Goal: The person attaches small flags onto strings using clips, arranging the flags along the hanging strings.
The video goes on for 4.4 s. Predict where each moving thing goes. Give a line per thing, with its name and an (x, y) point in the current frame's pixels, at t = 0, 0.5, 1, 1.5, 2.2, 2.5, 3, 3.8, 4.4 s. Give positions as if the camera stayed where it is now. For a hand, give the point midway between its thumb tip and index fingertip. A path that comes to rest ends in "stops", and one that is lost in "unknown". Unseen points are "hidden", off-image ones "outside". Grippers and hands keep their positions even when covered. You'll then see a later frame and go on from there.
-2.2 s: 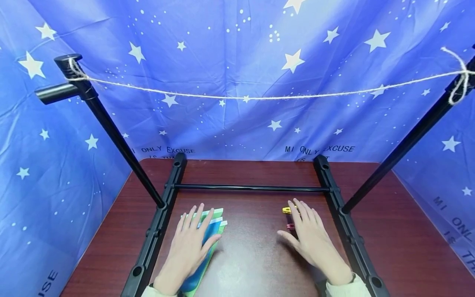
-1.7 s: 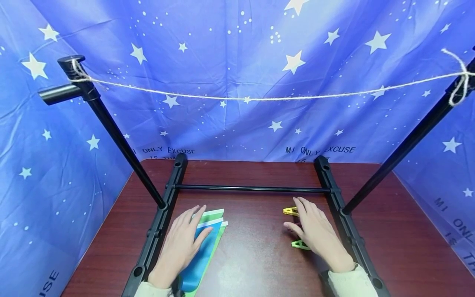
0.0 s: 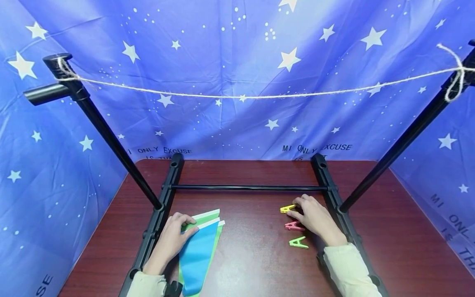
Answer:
blue triangular flag: (197, 252) (196, 252) (197, 252) (197, 253) (194, 255) (192, 254) (187, 247) (178, 225) (177, 210)
yellow clothespin: (289, 210) (288, 209) (286, 208) (284, 203) (279, 195) (277, 195) (270, 189) (253, 174) (236, 164)
left hand: (198, 228) (198, 230) (198, 231) (197, 232) (195, 232) (195, 231) (193, 223) (187, 205) (183, 189)
right hand: (295, 211) (296, 212) (293, 211) (291, 205) (284, 193) (282, 194) (274, 189) (256, 174) (241, 165)

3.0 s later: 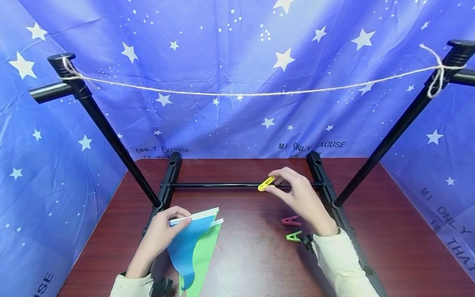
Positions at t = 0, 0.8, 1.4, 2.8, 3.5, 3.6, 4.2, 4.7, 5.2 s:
blue triangular flag: (186, 242) (178, 220) (177, 205) (178, 172) (175, 160) (175, 158) (171, 149) (164, 137) (160, 134)
yellow clothespin: (266, 183) (250, 167) (235, 159) (205, 137) (195, 118) (193, 118) (182, 110) (172, 95) (158, 85)
left hand: (192, 219) (186, 202) (182, 185) (174, 162) (170, 146) (170, 143) (167, 131) (158, 119) (153, 112)
right hand: (270, 184) (253, 170) (238, 161) (207, 140) (199, 120) (196, 120) (184, 110) (174, 94) (158, 82)

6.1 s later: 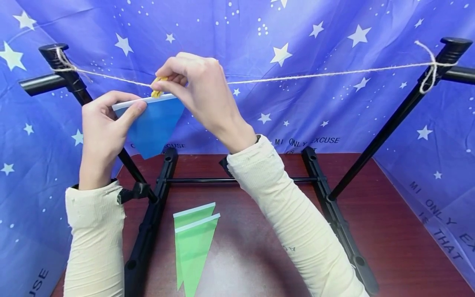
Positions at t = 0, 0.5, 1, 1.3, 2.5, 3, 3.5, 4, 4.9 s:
left hand: (145, 99) (141, 95) (141, 93) (141, 92) (135, 116) (137, 133) (144, 144) (152, 155) (167, 174)
right hand: (157, 81) (157, 86) (157, 84) (157, 79) (167, 94) (179, 107) (193, 122) (208, 134) (228, 151)

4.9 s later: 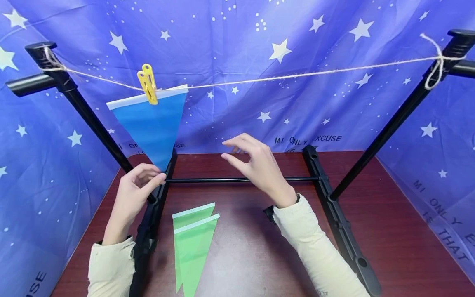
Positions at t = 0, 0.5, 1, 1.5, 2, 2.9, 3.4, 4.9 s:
left hand: (164, 175) (170, 182) (179, 190) (186, 197) (190, 205) (197, 217) (199, 221) (201, 228)
right hand: (226, 152) (237, 159) (249, 169) (259, 177) (268, 185) (283, 203) (290, 210) (294, 216)

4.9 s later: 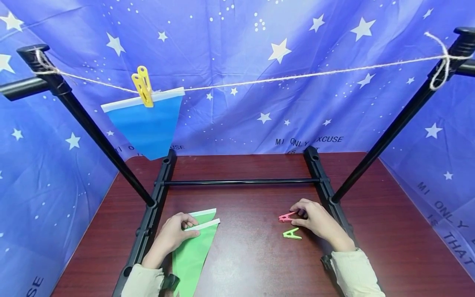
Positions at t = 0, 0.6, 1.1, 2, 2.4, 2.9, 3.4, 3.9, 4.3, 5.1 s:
green triangular flag: (194, 252) (193, 250) (194, 248) (196, 241) (198, 232) (201, 223) (204, 216) (208, 211) (210, 203) (215, 189)
pink clothespin: (287, 217) (287, 217) (284, 210) (285, 199) (283, 199) (282, 198) (279, 193) (275, 186) (272, 174) (273, 158)
left hand: (200, 231) (199, 231) (199, 229) (202, 220) (203, 214) (207, 207) (210, 202) (214, 196) (216, 191) (218, 179)
right hand: (295, 219) (295, 219) (291, 211) (290, 198) (288, 201) (285, 198) (282, 194) (279, 186) (276, 175) (277, 160)

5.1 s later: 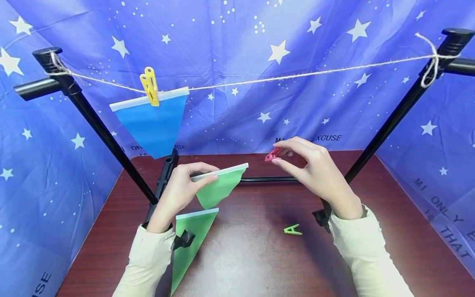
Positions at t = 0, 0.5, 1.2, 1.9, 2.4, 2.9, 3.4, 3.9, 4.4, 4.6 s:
green triangular flag: (218, 185) (220, 177) (220, 169) (223, 159) (227, 151) (231, 143) (234, 137) (234, 133) stops
pink clothespin: (273, 153) (273, 144) (272, 128) (271, 118) (274, 104) (270, 91) (264, 82) (256, 80) (255, 83) (254, 86)
left hand: (221, 176) (220, 169) (222, 156) (224, 146) (227, 137) (230, 128) (235, 122) (235, 116) stops
right hand: (277, 156) (278, 147) (280, 127) (280, 116) (285, 101) (281, 87) (278, 78) (269, 75) (265, 78) (262, 81)

